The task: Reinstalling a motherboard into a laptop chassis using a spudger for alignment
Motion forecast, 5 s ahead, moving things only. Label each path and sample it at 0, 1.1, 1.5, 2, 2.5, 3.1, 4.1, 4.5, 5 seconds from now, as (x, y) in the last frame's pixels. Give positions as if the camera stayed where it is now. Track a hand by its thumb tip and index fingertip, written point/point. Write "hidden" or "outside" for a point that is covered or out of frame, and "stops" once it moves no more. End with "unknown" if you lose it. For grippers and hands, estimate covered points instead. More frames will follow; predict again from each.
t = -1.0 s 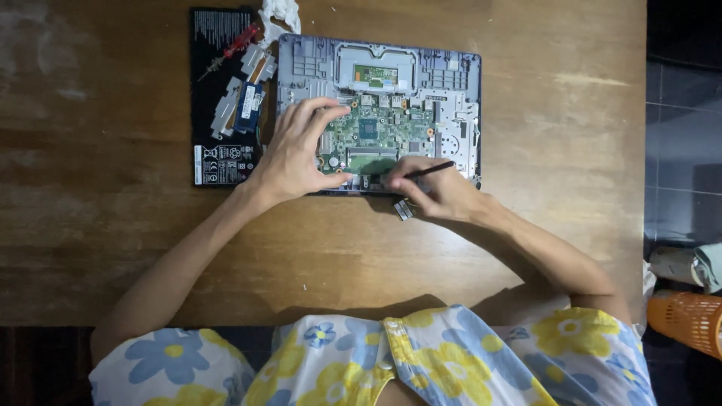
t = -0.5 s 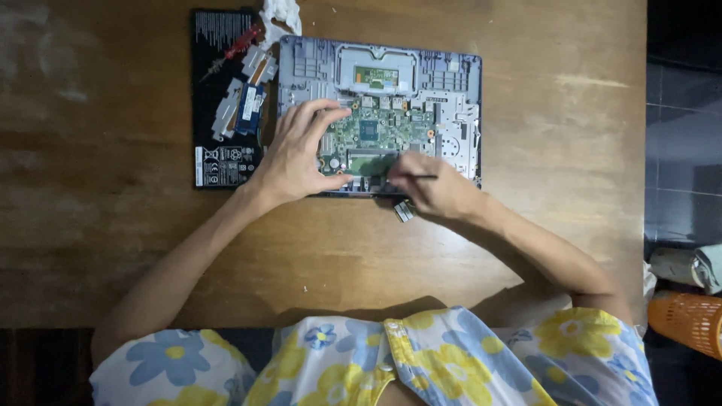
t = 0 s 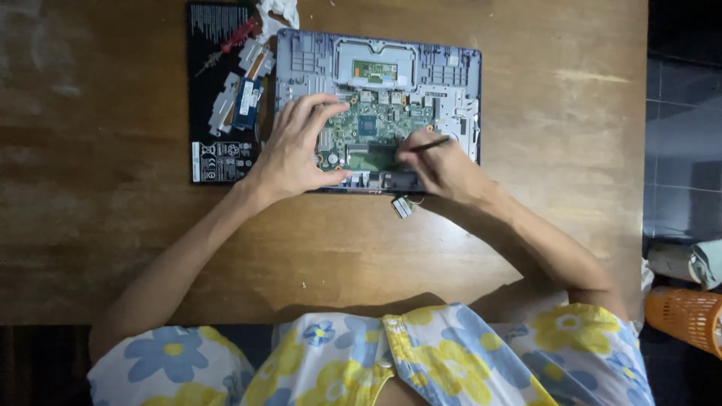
black spudger: (424, 147) (422, 133) (416, 134) (400, 154) (389, 146) (381, 147) (386, 146) (398, 142) (405, 143)
right hand: (400, 159)/(404, 162) (398, 149)/(401, 160) (393, 152)/(397, 159) (375, 156)/(377, 161) (374, 155)/(382, 162) (360, 152)/(362, 159) (368, 155)/(373, 162) (382, 149)/(384, 155) (387, 147)/(387, 152)

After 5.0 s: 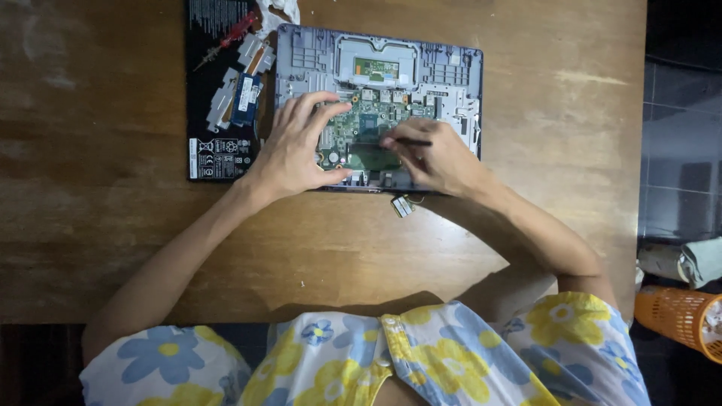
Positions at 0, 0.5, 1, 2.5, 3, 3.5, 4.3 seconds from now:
black spudger: (407, 142) (414, 137) (411, 136) (379, 135) (388, 142) (486, 119) (445, 101)
left hand: (348, 174)/(351, 105) (349, 174)/(351, 105) (348, 173)/(350, 106) (348, 174)/(351, 107) (348, 172)/(350, 105) (264, 112)/(239, 74) (247, 112)/(239, 92)
right hand: (389, 146)/(389, 151) (394, 150)/(399, 156) (390, 152)/(398, 163) (354, 157)/(367, 169) (367, 169)/(377, 177) (450, 120)/(428, 122) (415, 123)/(407, 139)

